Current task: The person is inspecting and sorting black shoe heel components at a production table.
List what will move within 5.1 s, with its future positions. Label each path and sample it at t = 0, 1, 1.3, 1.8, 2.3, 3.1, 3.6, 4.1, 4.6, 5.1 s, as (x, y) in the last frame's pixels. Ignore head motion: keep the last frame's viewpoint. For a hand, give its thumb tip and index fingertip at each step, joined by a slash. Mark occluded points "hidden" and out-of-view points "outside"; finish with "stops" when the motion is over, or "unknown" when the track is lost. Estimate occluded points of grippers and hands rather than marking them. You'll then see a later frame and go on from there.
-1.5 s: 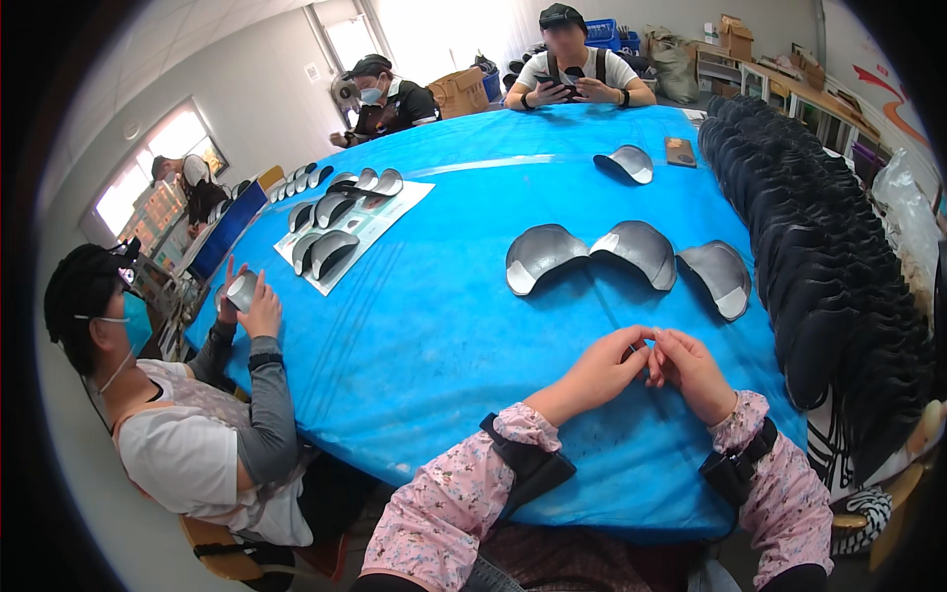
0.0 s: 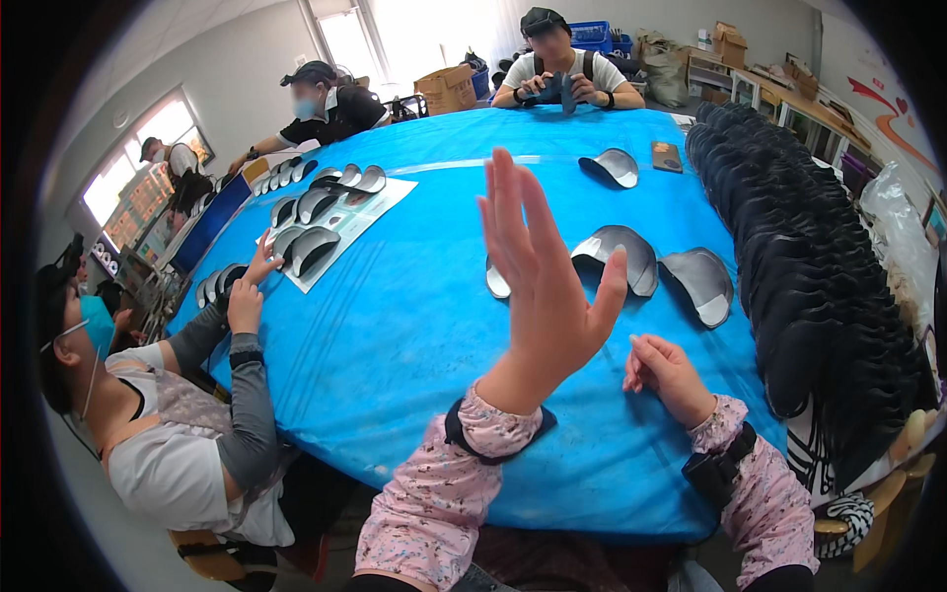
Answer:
left hand: (635, 269)/(587, 189) (663, 384)/(667, 331) (665, 385)/(666, 334) (663, 383)/(666, 330) (661, 346)/(672, 336) outside (262, 586)/outside (161, 427)/(151, 407) (132, 443)/(122, 428) (126, 451)/(115, 429)

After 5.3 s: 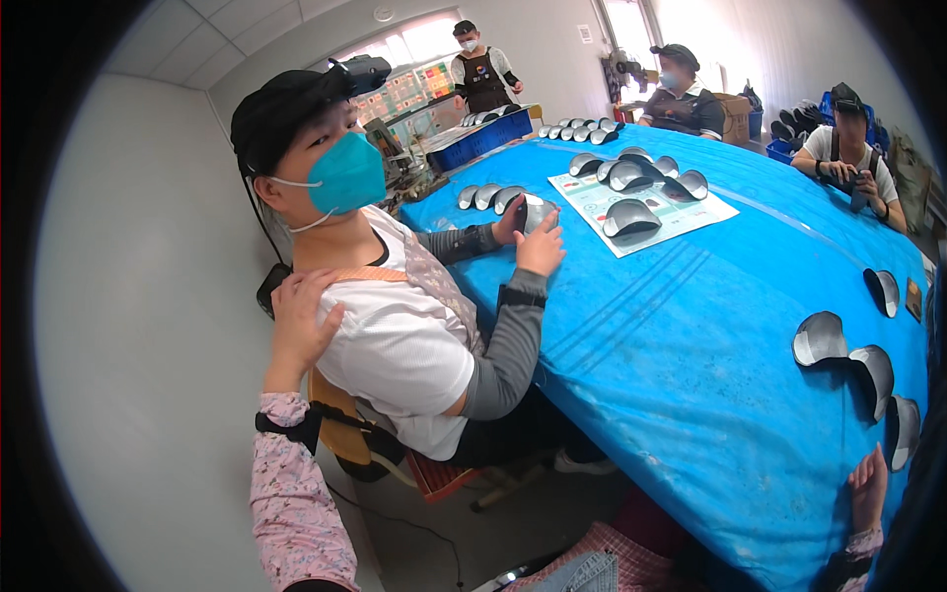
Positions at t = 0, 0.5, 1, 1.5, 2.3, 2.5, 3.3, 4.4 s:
left hand: (343, 306)/(332, 273) (341, 307)/(335, 273) (354, 298)/(316, 268) (695, 426)/(722, 418) (643, 306)/(641, 300) (438, 221)/(434, 215) (410, 238)/(400, 238) (754, 471)/(789, 418)
right hand: (881, 444)/(872, 467) (881, 444)/(872, 468) (880, 441)/(870, 467) (861, 447)/(851, 468) (864, 446)/(855, 469) stops

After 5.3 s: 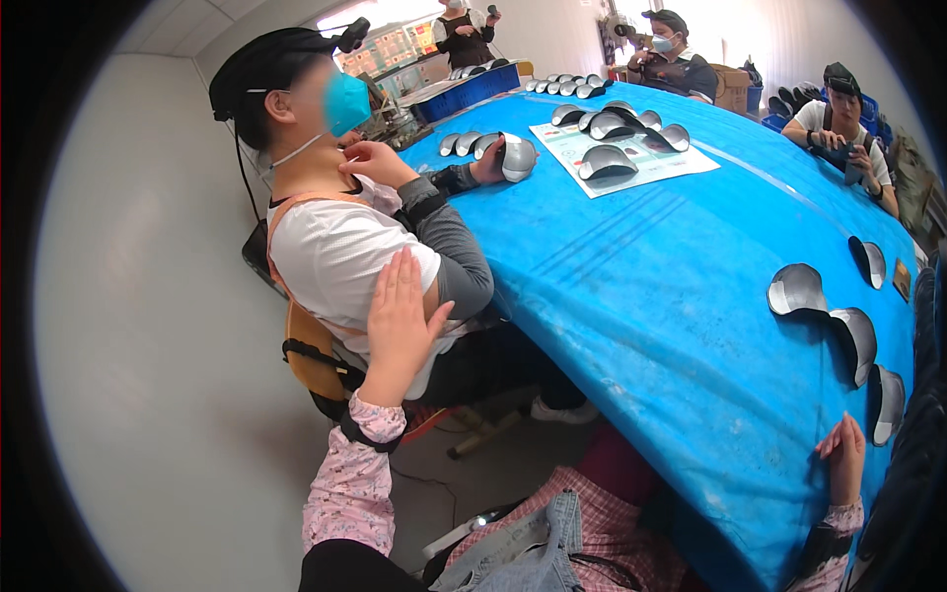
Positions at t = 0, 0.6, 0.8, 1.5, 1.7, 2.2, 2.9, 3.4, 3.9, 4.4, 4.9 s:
left hand: (448, 299)/(414, 253) (533, 478)/(444, 426) (612, 516)/(654, 481) (659, 510)/(715, 445) (814, 428)/(842, 315) (859, 393)/(866, 390) (852, 418)/(853, 425) (849, 418)/(852, 425) (850, 423)/(853, 425) (847, 419)/(848, 428) (841, 421)/(844, 427)
right hand: (848, 411)/(836, 435) (854, 409)/(841, 431) (853, 409)/(841, 430) (851, 410)/(840, 431) (842, 407)/(830, 428) (843, 413)/(830, 434) (860, 417)/(841, 458) (861, 417)/(829, 456) (861, 418)/(827, 458) (853, 423)/(818, 463) (849, 423)/(815, 457)

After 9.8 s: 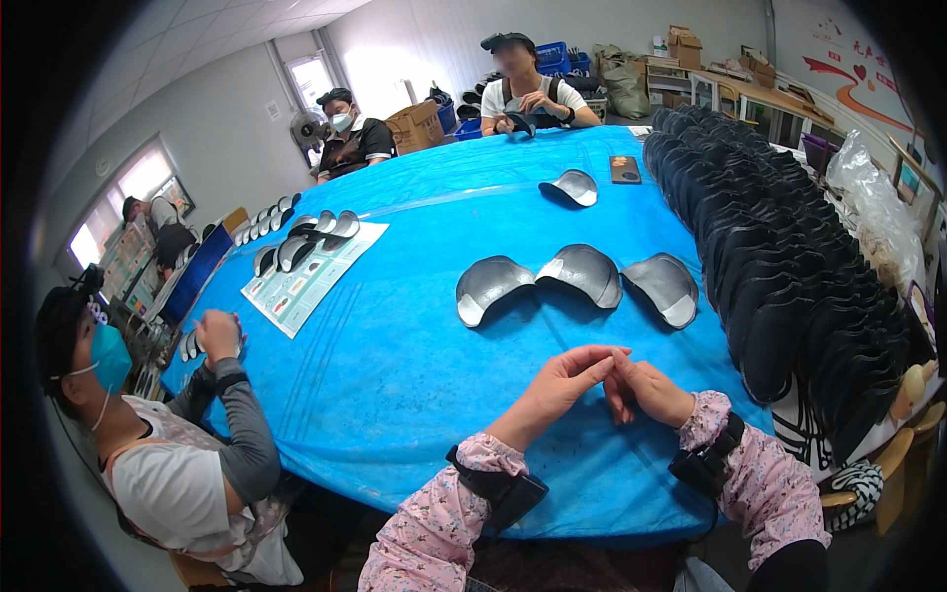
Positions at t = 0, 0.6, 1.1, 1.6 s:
right hand: (621, 348)/(619, 402) (632, 336)/(628, 393) stops

